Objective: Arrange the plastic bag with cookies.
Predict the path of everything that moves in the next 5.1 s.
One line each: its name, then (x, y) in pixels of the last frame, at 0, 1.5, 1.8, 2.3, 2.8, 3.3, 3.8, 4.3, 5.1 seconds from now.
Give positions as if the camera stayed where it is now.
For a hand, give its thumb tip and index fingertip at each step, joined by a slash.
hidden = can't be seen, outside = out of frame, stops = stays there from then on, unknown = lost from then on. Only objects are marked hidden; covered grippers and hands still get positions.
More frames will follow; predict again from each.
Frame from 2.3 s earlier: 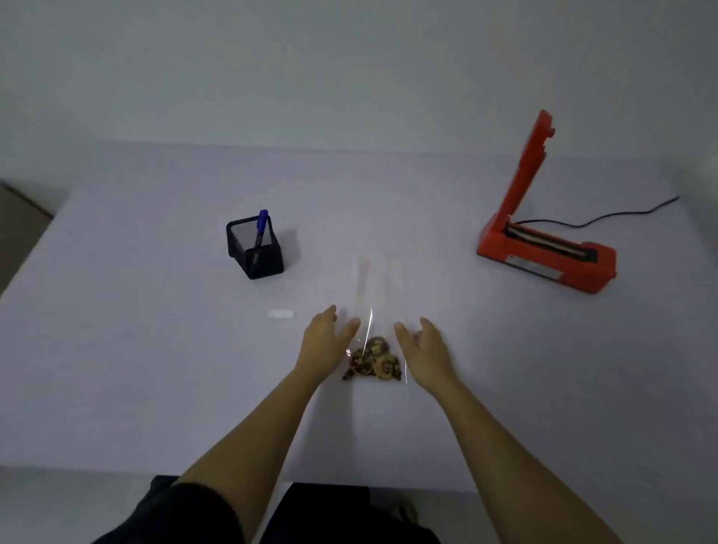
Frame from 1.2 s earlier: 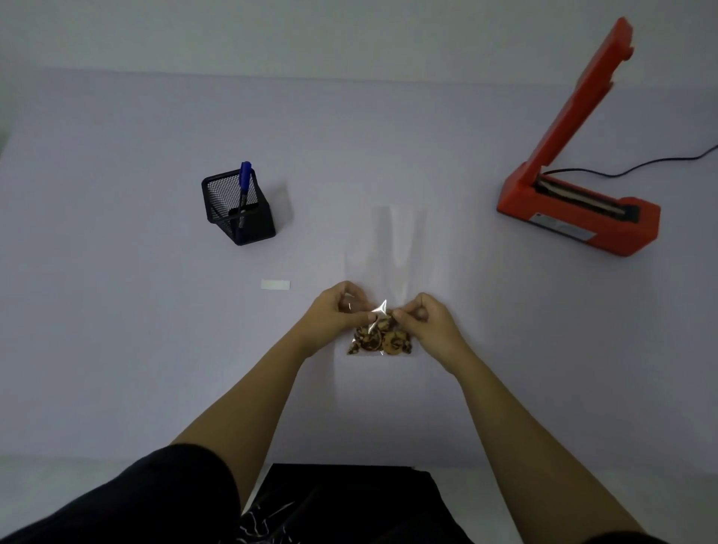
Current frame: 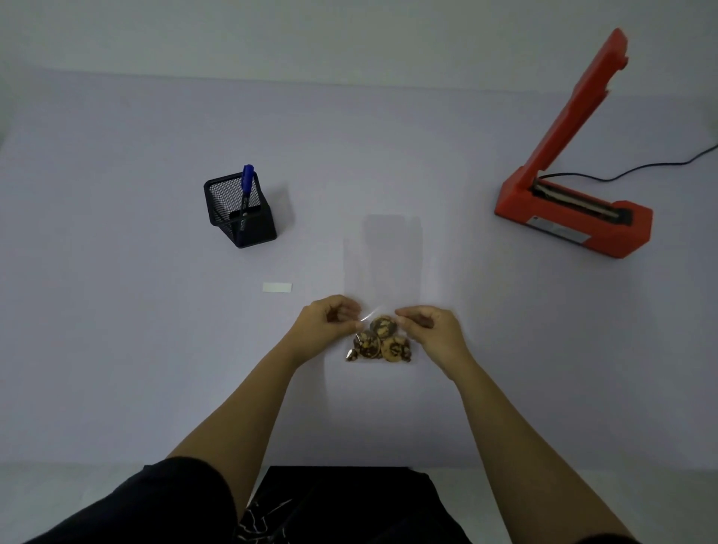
left hand: (361, 325)/(359, 314) (362, 337)/(355, 319) (362, 331)/(356, 312) (366, 330)/(359, 317) (365, 327)/(362, 324) (359, 319)/(342, 309) (353, 321)/(330, 300) (354, 317)/(363, 318) (363, 312)/(372, 311)
right hand: (397, 321)/(395, 313) (377, 337)/(391, 319) (378, 335)/(395, 322) (387, 327)/(393, 328) (395, 329)/(397, 325) (398, 323)/(412, 315) (399, 324)/(414, 308) (395, 321)/(388, 319) (391, 319)/(386, 315)

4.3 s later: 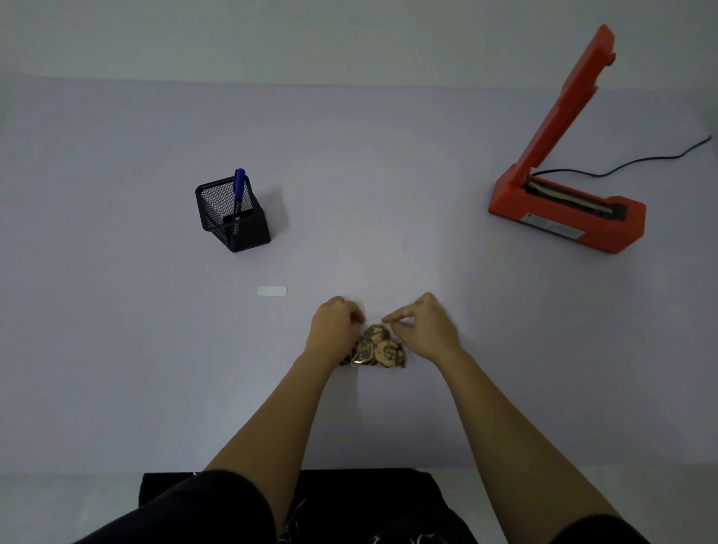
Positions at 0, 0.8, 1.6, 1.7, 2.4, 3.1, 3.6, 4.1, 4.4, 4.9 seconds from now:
left hand: (349, 318)/(358, 319) (358, 313)/(367, 312) (354, 309)/(358, 308) (354, 308)/(359, 308) (356, 312)/(360, 296) (366, 314)/(363, 260) (365, 311)/(361, 243) (360, 310)/(370, 293) (365, 311)/(369, 265) (364, 310)/(359, 243)
right hand: (390, 322)/(383, 320) (386, 319)/(381, 316) (377, 313)/(384, 317) (381, 311)/(387, 320) (389, 309)/(382, 309) (384, 306)/(389, 267) (381, 304)/(395, 243) (386, 303)/(378, 292) (384, 301)/(377, 271) (383, 303)/(393, 239)

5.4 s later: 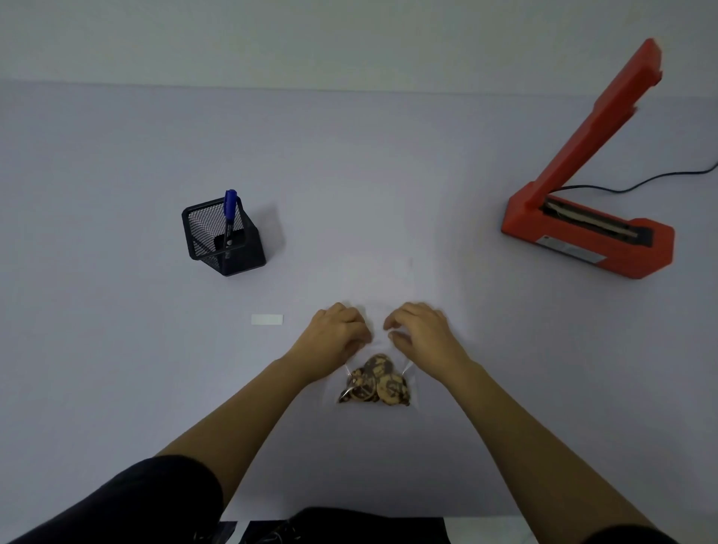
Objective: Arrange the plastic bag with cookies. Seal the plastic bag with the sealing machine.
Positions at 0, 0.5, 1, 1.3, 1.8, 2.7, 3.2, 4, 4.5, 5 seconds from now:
left hand: (357, 344)/(365, 340) (367, 338)/(369, 288) (366, 335)/(361, 268) (366, 336)/(357, 260) (365, 335)/(350, 252) (368, 326)/(349, 254) (305, 293)/(301, 306) (304, 315)/(302, 290) (348, 290)/(330, 278) (353, 288)/(359, 292)
right hand: (391, 331)/(385, 322) (386, 328)/(386, 285) (383, 328)/(393, 266) (383, 327)/(397, 259) (385, 328)/(409, 254) (384, 323)/(412, 255) (374, 271)/(383, 279) (396, 296)/(415, 280) (397, 302)/(399, 298) (416, 302)/(413, 307)

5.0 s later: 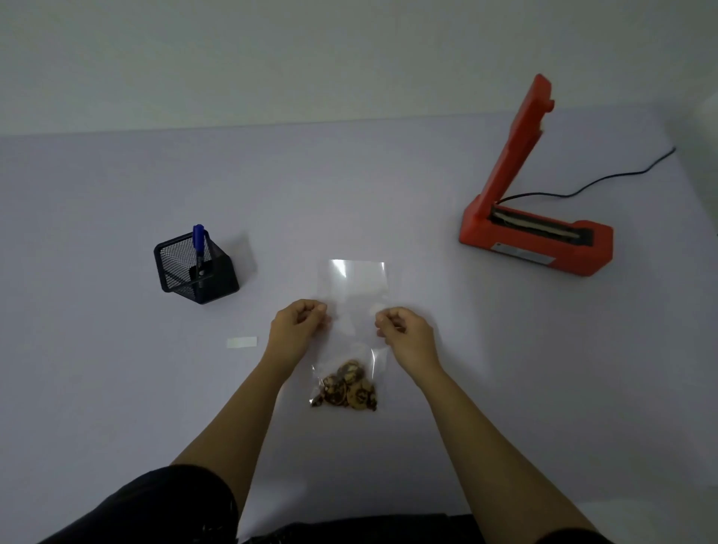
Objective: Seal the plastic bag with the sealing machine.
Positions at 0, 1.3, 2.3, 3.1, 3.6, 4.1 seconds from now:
clear plastic bag of cookies: (350, 342) (527, 302) (523, 297) stops
left hand: (321, 306)/(326, 310) (507, 256)/(513, 270) (502, 254)/(508, 266) stops
right hand: (380, 314)/(378, 319) (576, 271)/(565, 277) (574, 268)/(568, 270) (575, 269)/(564, 276) (655, 73)/(647, 39) (581, 126)/(571, 108)

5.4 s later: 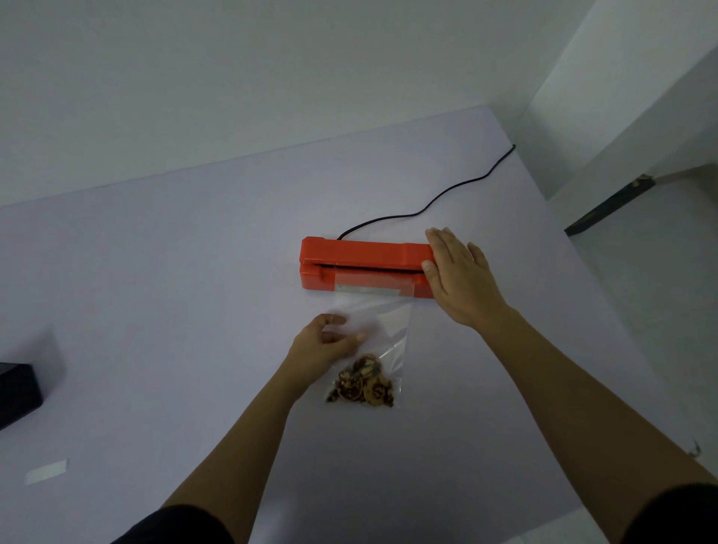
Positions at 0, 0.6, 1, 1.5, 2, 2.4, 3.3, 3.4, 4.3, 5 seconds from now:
left hand: (361, 334)/(347, 321) (358, 352)/(350, 340) (355, 354)/(351, 339) (357, 354)/(354, 340) (357, 353)/(353, 339) (355, 354)/(352, 341) (354, 354)/(351, 341) (353, 355)/(351, 342) (348, 283)/(348, 296) (345, 276)/(348, 288)
right hand: (429, 260)/(434, 232) (428, 260)/(432, 233) (426, 261)/(432, 230) (426, 260)/(432, 230) (426, 261)/(431, 231) (425, 261)/(431, 231) (421, 243)/(426, 196) (397, 222)/(412, 156) (410, 300)/(437, 234) (414, 289)/(435, 236)

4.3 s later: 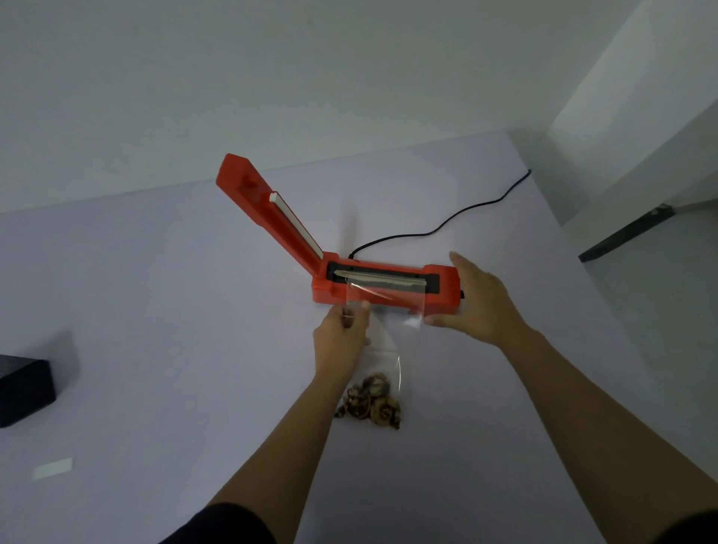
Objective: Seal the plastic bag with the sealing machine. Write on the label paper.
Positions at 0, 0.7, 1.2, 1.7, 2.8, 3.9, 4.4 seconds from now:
clear plastic bag of cookies: (377, 356) (389, 350) (392, 350) (404, 347) (269, 429) (82, 524) (82, 524)
left hand: (361, 300)/(359, 312) (358, 293)/(360, 305) (369, 294)/(365, 303) (370, 303)/(369, 307) (231, 365)/(235, 379) outside outside
right hand: (422, 320)/(451, 256) (426, 309)/(449, 257) (427, 311)/(450, 257) (427, 311)/(451, 258) (283, 451)/(301, 442) outside outside

